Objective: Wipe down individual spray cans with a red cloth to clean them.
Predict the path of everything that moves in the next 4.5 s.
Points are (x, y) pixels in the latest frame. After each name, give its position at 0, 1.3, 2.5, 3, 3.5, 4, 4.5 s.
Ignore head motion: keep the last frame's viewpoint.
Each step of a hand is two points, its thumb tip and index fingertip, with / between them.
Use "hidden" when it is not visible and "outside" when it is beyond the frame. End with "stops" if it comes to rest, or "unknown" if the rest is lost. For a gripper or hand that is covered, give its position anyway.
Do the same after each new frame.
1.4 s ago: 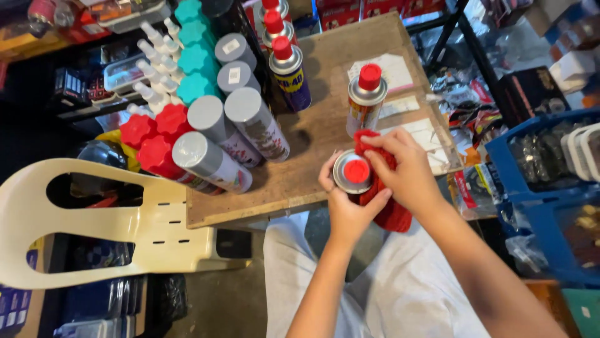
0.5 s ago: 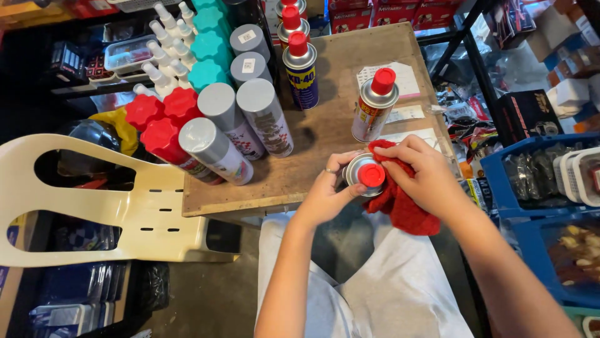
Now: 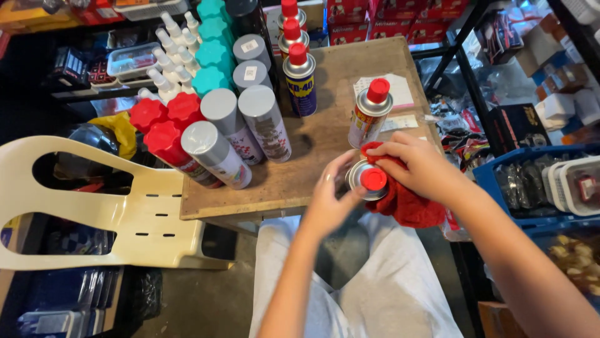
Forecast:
blue and yellow spray can with red cap: (367, 180) (372, 186) (368, 180) (374, 197) (383, 195) stops
red cloth: (406, 195) (413, 202) (401, 203) (405, 201) (419, 200) (414, 205) (408, 218)
left hand: (370, 190)/(353, 154) (380, 207)/(378, 163) (381, 192)/(361, 162) (382, 200)/(377, 171) (389, 211)/(394, 177) (386, 210)/(395, 174) (385, 211)/(391, 173)
right hand: (379, 164)/(372, 155) (390, 170)/(383, 160) (386, 167)/(380, 157) (389, 181)/(379, 168) (413, 176)/(404, 166) (411, 189)/(405, 176) (414, 192)/(404, 181)

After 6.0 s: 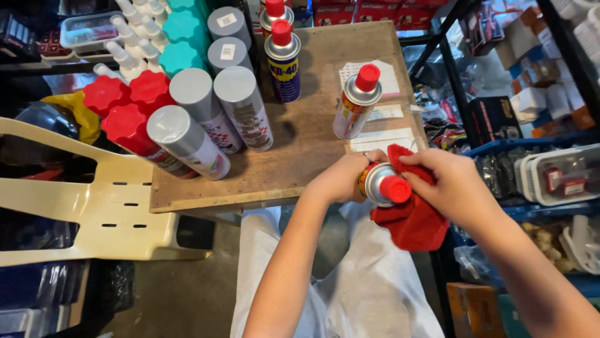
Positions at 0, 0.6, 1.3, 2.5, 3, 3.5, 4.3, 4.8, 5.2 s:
red cloth: (412, 210) (431, 174) (413, 202) (428, 204) (417, 206) (424, 204) (399, 222) (439, 212) (428, 210)
left hand: (368, 196)/(386, 170) (375, 199)/(397, 180) (379, 184)/(370, 163) (380, 191)/(375, 159) (381, 190)/(376, 162) (383, 196)/(380, 167) (380, 190)/(372, 155) (384, 203)/(384, 160) (384, 201)/(384, 166)
right hand: (407, 176)/(403, 162) (439, 149)/(436, 139) (413, 180)/(410, 168) (428, 183)/(429, 167) (418, 179)/(410, 176) (389, 171)/(392, 165) (406, 187)/(408, 184) (420, 181)/(417, 173) (406, 183)/(404, 180)

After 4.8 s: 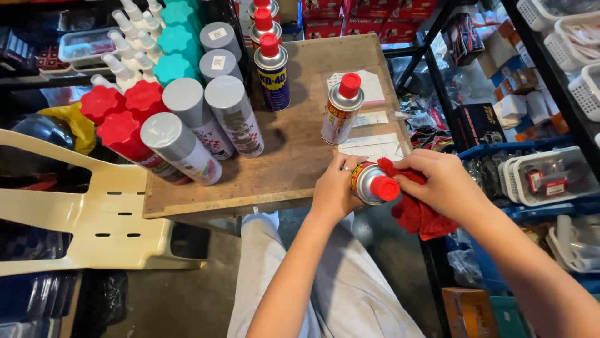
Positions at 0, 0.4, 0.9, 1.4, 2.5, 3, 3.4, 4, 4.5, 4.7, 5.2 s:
blue and yellow spray can with red cap: (371, 183) (369, 192) (362, 180) (358, 176) (355, 169) (367, 189) (376, 193) (377, 182) (361, 163) (362, 165) (353, 156)
red cloth: (417, 207) (407, 205) (395, 194) (387, 193) (380, 210) (405, 196) (404, 158) (413, 178) (377, 197) (377, 212) (390, 205)
left hand: (368, 201)/(366, 160) (368, 199)/(366, 166) (362, 198)/(356, 161) (364, 195)/(352, 158) (365, 193)/(351, 158) (362, 205)/(362, 171) (365, 186)/(360, 162) (368, 200)/(368, 157) (369, 184)/(355, 149) (377, 179)/(353, 150) (367, 173)/(342, 152)
right hand: (398, 177)/(395, 170) (385, 180)/(384, 177) (370, 163)/(370, 161) (365, 156)/(358, 151) (381, 171)/(381, 163) (361, 168)/(352, 168) (352, 185)/(349, 197) (365, 160)/(357, 164) (380, 189)/(378, 181) (356, 225)/(350, 208) (393, 201)/(406, 178)

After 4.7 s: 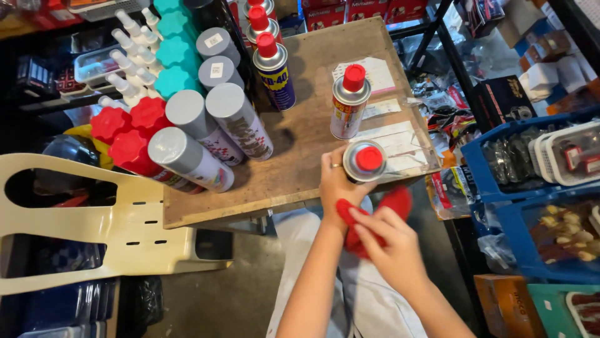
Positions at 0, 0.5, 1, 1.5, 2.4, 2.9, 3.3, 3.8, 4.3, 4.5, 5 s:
blue and yellow spray can with red cap: (363, 163) (354, 155) (355, 162) (341, 163) (346, 157) stops
red cloth: (380, 214) (394, 205) (403, 227) (412, 237) (372, 160) (371, 150) (371, 164) (370, 169) (375, 171) stops
left hand: (379, 178)/(352, 149) (369, 171)/(342, 152) (365, 181)/(346, 148) (334, 211)/(316, 179) (365, 168)/(339, 132) (361, 175)/(336, 133) (361, 174)/(337, 134) (360, 178)/(340, 132) stops
right hand: (359, 228)/(352, 211) (397, 201)/(409, 175) (438, 211)/(436, 200) (459, 227)/(436, 216) (369, 155)/(370, 148) (357, 137)/(391, 120) (370, 132)/(379, 122) (364, 142)/(371, 123) (360, 140)/(397, 119) (359, 144)/(362, 136) (363, 131)/(362, 125)

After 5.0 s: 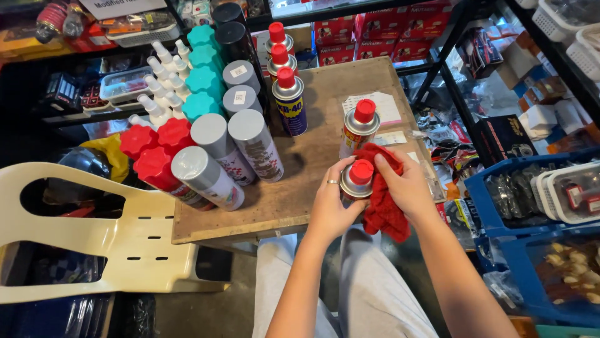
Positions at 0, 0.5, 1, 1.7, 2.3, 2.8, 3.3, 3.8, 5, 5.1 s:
blue and yellow spray can with red cap: (357, 182) (356, 180) (352, 178) (356, 184) (351, 183) (350, 182) (348, 181) (349, 184) (342, 183) (339, 181)
red cloth: (384, 194) (389, 204) (384, 206) (391, 200) (378, 207) (372, 215) (377, 204) (377, 210) (387, 208) (383, 206)
left hand: (368, 202)/(354, 158) (366, 201)/(351, 153) (378, 191)/(337, 157) (372, 202)/(350, 170) (370, 191)/(339, 171) (367, 189)/(337, 174) (365, 188)/(334, 176) (366, 189)/(339, 176) (357, 207)/(339, 165) (354, 206)/(336, 165)
right hand: (375, 155)/(374, 150) (386, 162)/(373, 156) (368, 166)/(367, 150) (369, 169)/(378, 151) (372, 184)/(382, 179) (370, 179)/(371, 171) (362, 161)/(364, 158) (371, 175)/(371, 169) (360, 170)/(365, 165) (357, 167)/(363, 163)

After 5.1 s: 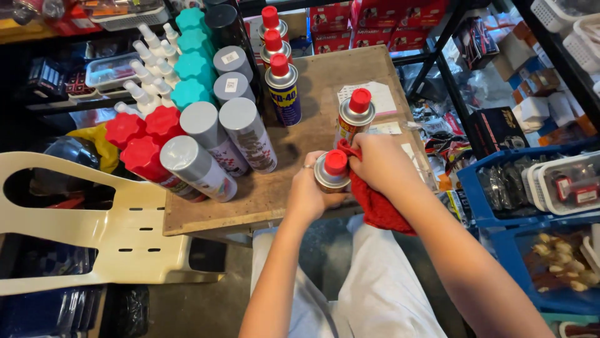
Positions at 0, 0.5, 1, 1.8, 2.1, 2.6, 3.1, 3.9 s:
blue and yellow spray can with red cap: (333, 173) (324, 170) (326, 169) (326, 169) (327, 169) (328, 171) (332, 181) (348, 201)
red cloth: (377, 198) (369, 199) (368, 198) (366, 199) (368, 194) (364, 191) (375, 211) (380, 211)
left hand: (347, 198)/(329, 157) (346, 184)/(319, 135) (350, 184)/(316, 135) (351, 185)/(317, 132) (349, 186)/(320, 132) (347, 188)/(307, 127) (350, 199)/(305, 146) (358, 221)/(316, 156)
right hand: (351, 159)/(357, 154) (340, 158)/(346, 157) (341, 157)/(347, 156) (340, 155)/(344, 153) (341, 153)/(343, 152) (342, 158)/(342, 153) (351, 180)/(360, 176) (354, 183)/(354, 174)

